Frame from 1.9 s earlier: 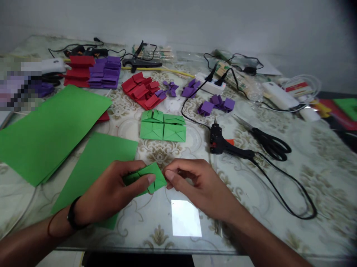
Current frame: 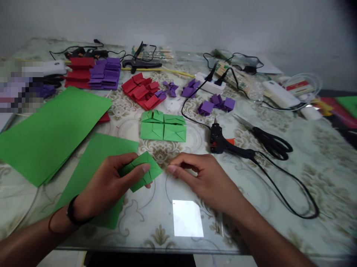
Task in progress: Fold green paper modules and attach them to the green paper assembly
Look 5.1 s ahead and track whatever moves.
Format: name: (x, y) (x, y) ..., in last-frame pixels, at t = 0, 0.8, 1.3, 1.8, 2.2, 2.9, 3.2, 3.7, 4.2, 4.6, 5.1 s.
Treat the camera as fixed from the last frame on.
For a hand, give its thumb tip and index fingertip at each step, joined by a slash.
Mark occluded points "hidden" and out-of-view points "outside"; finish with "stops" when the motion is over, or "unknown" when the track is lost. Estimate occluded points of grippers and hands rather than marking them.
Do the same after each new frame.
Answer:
small folded green paper module: (142, 171) (155, 171) (155, 177) (156, 174) (157, 172) (157, 180) (160, 176) (163, 176) (159, 157) (156, 158) (153, 166)
left hand: (150, 165)/(147, 183) (153, 166)/(137, 182) unknown
right hand: (166, 166)/(168, 175) (156, 172)/(171, 186) (154, 176)/(170, 188) (156, 173)/(168, 182) (163, 162)/(167, 176) (155, 175)/(169, 186) (156, 173)/(173, 185) (156, 174)/(163, 184) (170, 161)/(170, 148) (164, 168)/(166, 153) (154, 176)/(159, 164)

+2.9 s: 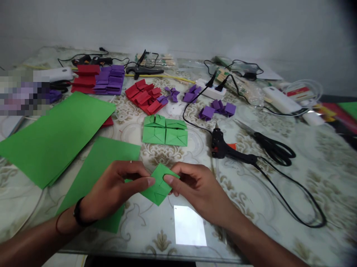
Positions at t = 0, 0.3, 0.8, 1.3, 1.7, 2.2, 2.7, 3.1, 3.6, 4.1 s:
small folded green paper module: (160, 184) (162, 180) (165, 180) (161, 161) (158, 162) (155, 169) (156, 171) (159, 183) (157, 173) (155, 174)
left hand: (155, 178)/(147, 190) (159, 177)/(158, 174) (157, 178)/(151, 194) (150, 166)/(150, 165) (149, 165)/(153, 153) (158, 175)/(156, 159) (152, 178)/(159, 160) (149, 188)/(167, 171) (145, 176)/(150, 168) (142, 177)/(148, 166)
right hand: (157, 179)/(171, 190) (158, 177)/(175, 189) (158, 178)/(165, 187) (172, 165)/(172, 152) (166, 172)/(168, 157) (156, 180)/(161, 168) (168, 176)/(163, 160) (168, 184)/(159, 163) (171, 178)/(164, 163) (172, 179)/(162, 165)

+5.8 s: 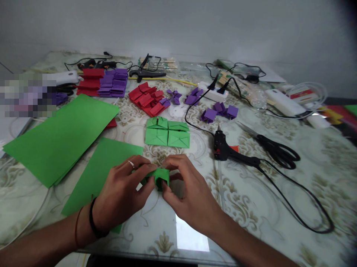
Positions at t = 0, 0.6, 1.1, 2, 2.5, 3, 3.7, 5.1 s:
small folded green paper module: (158, 178) (158, 179) (157, 176) (149, 155) (147, 139) (147, 151) (155, 178) (158, 190)
left hand: (148, 172)/(158, 169) (147, 179)/(159, 173) (145, 177)/(153, 167) (146, 163)/(142, 150) (149, 147)/(140, 136) (140, 151)/(144, 134) (145, 164)/(148, 170) unknown
right hand: (166, 182)/(161, 168) (171, 187)/(163, 161) (169, 188)/(157, 165) (163, 162)/(156, 147) (158, 146)/(157, 133) (158, 151)/(149, 140) (164, 167)/(161, 167) (165, 169)/(162, 179)

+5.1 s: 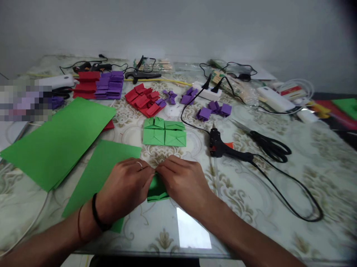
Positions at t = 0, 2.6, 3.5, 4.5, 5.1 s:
small folded green paper module: (157, 188) (155, 178) (160, 172) (158, 186) (161, 182)
right hand: (163, 168)/(161, 178) (190, 169)/(191, 167) (178, 153)/(174, 155) (174, 161)/(170, 165) (172, 169)/(165, 172)

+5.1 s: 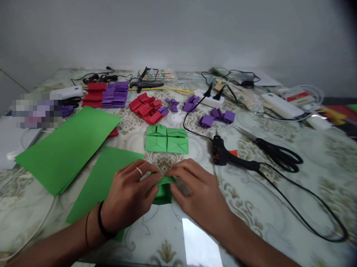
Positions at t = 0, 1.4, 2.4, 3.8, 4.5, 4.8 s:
small folded green paper module: (162, 190) (167, 180) (162, 171) (156, 185) (162, 197) (163, 182)
left hand: (154, 177)/(163, 179) (160, 182)/(172, 161) (163, 181)/(164, 173) (164, 186)/(162, 175) (167, 196)/(165, 201) (163, 180)/(167, 174)
right hand: (174, 177)/(166, 180) (176, 166)/(172, 170) (164, 186)/(168, 157) (166, 188)/(172, 180) (161, 197)/(168, 198) (169, 173)/(175, 177)

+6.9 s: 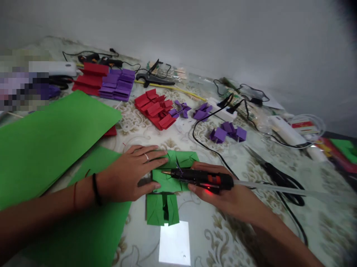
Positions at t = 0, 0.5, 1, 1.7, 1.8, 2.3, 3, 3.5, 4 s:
black hot glue gun with orange trigger: (202, 179) (198, 181) (197, 179) (193, 178) (193, 178) (208, 164) (199, 177) (192, 181) (190, 180)
left hand: (157, 183)/(168, 163) (168, 177)/(172, 166) (174, 177)/(177, 173) (165, 164)/(173, 164) (166, 164)/(169, 169) (162, 162)/(162, 170) (151, 160)/(161, 152) (153, 179)/(169, 165) (155, 178)/(168, 164)
right hand: (190, 184)/(193, 167) (181, 185)/(186, 187) (180, 183)/(189, 189) (179, 185)/(186, 189) (178, 184)/(188, 189) (187, 172)/(181, 169) (184, 184)/(186, 180) (179, 186)/(184, 189) (178, 182)/(182, 186)

